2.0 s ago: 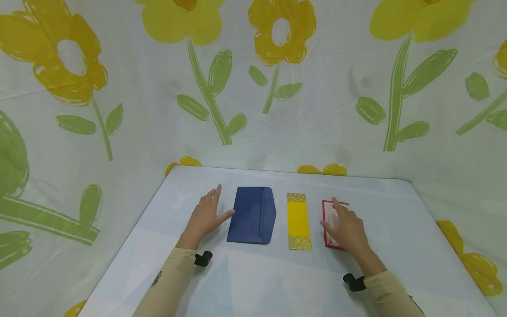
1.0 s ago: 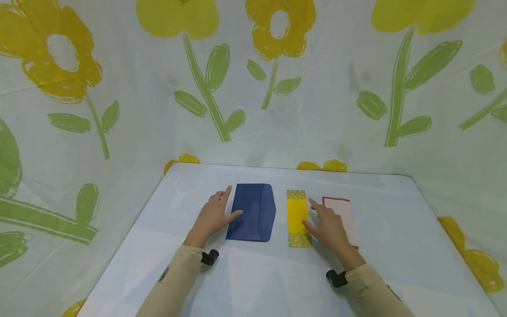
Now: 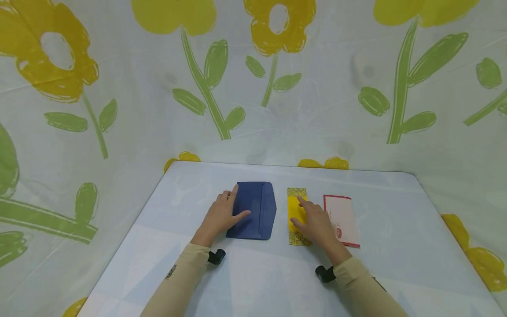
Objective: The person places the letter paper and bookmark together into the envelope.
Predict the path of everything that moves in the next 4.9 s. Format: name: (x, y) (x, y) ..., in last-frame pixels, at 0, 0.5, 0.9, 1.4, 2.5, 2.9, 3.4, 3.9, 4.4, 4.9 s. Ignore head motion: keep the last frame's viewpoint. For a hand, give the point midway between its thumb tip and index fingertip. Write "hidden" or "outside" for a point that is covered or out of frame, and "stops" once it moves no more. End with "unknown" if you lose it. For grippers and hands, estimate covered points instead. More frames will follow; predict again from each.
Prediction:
left hand: (241, 200) (245, 201) (249, 202) (253, 202) (258, 205) (257, 204) unknown
right hand: (293, 209) (287, 209) (284, 209) (281, 209) (279, 209) (277, 209) (275, 209) (274, 207) stops

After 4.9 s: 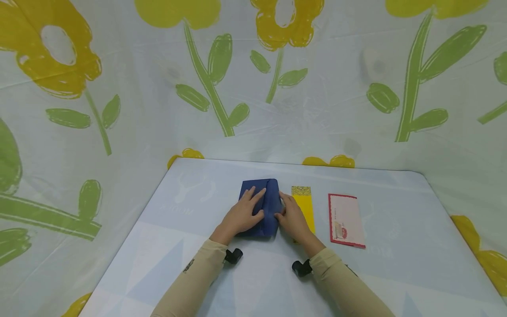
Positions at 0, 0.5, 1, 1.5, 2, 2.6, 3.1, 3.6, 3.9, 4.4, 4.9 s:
right hand: (275, 204) (275, 205) (274, 206) (277, 205) (276, 206) (277, 205) (277, 205) (281, 200) (285, 200) (293, 201) (299, 201)

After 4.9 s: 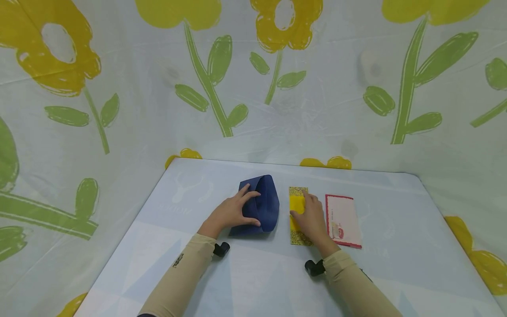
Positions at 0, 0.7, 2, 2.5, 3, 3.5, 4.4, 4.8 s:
right hand: (296, 201) (300, 202) (302, 204) (301, 204) (303, 203) (303, 201) (306, 195) (305, 195)

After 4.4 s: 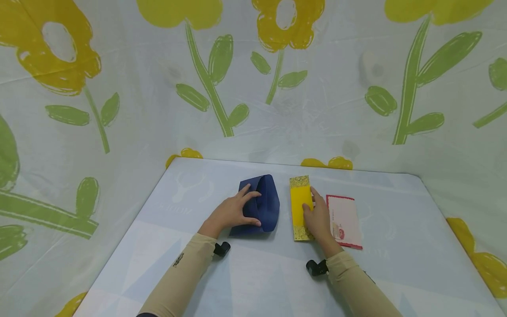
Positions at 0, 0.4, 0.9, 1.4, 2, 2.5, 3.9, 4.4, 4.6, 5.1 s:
yellow bookmark: (302, 208) (301, 206) (299, 206) (297, 203) (295, 203) (293, 203) (286, 200) stops
right hand: (307, 196) (306, 195) (305, 193) (303, 191) (301, 190) (299, 190) (292, 188) stops

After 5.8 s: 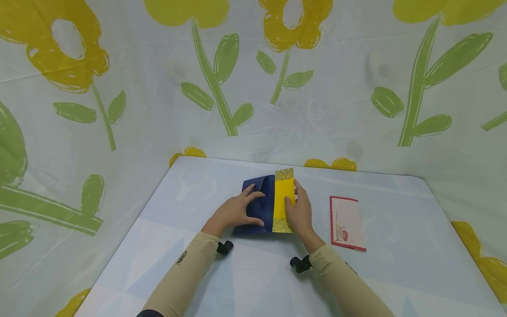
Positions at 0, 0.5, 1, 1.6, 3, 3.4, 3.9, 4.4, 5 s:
yellow bookmark: (284, 201) (282, 201) (279, 202) (279, 202) (275, 203) (274, 203) stops
right hand: (289, 188) (286, 189) (284, 190) (284, 191) (279, 192) (278, 192) (277, 192) (282, 191) (278, 192)

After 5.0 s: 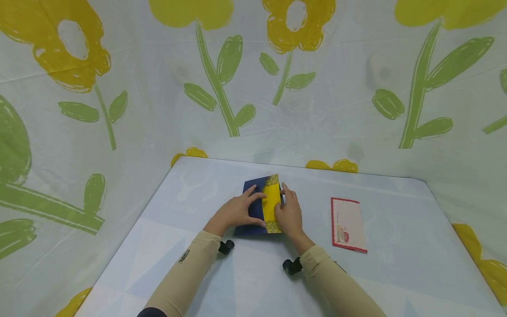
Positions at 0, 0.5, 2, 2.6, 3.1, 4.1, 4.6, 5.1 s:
right hand: (279, 193) (276, 194) (272, 198) (272, 198) (270, 199) (270, 203) stops

